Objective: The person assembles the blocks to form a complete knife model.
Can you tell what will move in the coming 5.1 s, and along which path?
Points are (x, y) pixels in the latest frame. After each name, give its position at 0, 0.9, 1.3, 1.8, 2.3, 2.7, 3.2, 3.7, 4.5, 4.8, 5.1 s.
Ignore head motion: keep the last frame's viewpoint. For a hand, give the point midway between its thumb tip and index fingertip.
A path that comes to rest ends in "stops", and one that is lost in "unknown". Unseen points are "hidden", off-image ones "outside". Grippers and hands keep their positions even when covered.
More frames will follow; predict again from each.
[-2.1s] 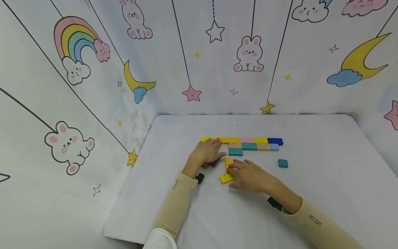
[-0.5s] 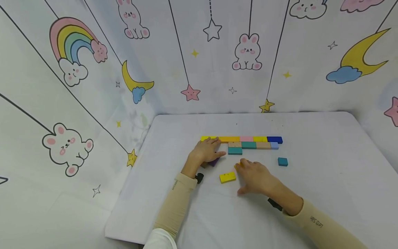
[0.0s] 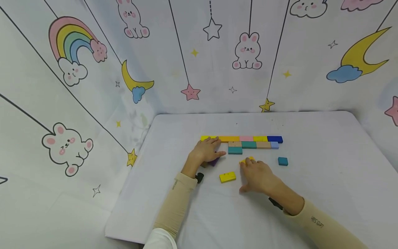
orange rectangular block: (248, 162) (248, 157) (250, 156) (251, 154) (250, 152) stops
right hand: (243, 179) (245, 174) (247, 171) (247, 170) unknown

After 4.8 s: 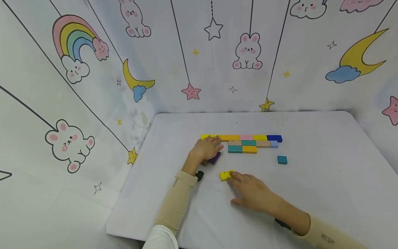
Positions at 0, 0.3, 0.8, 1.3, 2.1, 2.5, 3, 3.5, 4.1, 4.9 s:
yellow rectangular block: (228, 176) (227, 175) (230, 175) (236, 173) (251, 169) (258, 166) (263, 163) (267, 160) (267, 156) (266, 150)
right hand: (231, 193) (231, 192) (234, 191) (241, 189) (255, 184) (262, 180) (266, 177) (269, 174) (269, 169) (267, 163)

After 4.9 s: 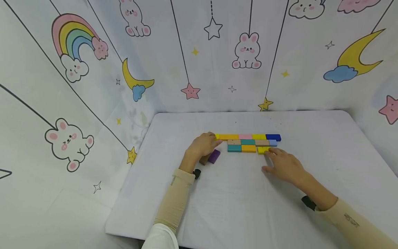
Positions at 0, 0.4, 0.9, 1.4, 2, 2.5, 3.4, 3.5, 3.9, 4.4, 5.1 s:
purple rectangular block: (214, 156) (214, 156) (214, 156) (214, 156) (214, 156) (214, 156) (214, 156) (215, 156) (217, 158) (224, 159) (231, 158)
right hand: (266, 162) (265, 161) (265, 161) (260, 160) (235, 163) (222, 165) (218, 166) (217, 167) (219, 169) (224, 174) (230, 173)

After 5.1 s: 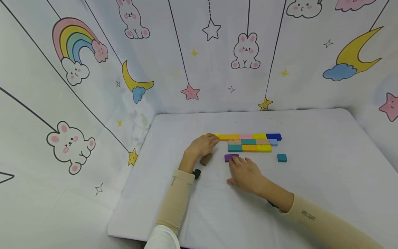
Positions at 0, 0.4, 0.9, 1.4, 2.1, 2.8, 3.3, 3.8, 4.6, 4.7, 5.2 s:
brown rectangular block: (206, 159) (206, 159) (206, 159) (206, 159) (206, 159) (206, 159) (206, 159) (206, 159) (212, 162) (213, 162) (224, 164)
right hand: (231, 173) (232, 171) (233, 170) (235, 168) (227, 169) (212, 174) (210, 173) (208, 172) (211, 175) (213, 176) (224, 179)

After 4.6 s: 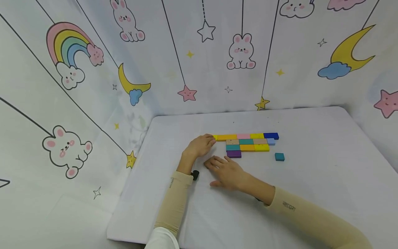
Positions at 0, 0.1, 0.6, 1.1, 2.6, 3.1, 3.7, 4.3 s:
brown rectangular block: (210, 163) (211, 162) (222, 164) (234, 164) (250, 158) (249, 154) stops
right hand: (209, 176) (211, 176) (222, 179) (233, 180) (250, 174) (248, 169) stops

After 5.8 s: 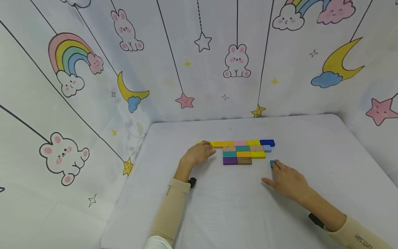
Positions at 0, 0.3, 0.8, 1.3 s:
small teal block: (274, 164) (268, 165) (262, 164) (256, 161)
right hand: (271, 175) (266, 176) (260, 177) (254, 174)

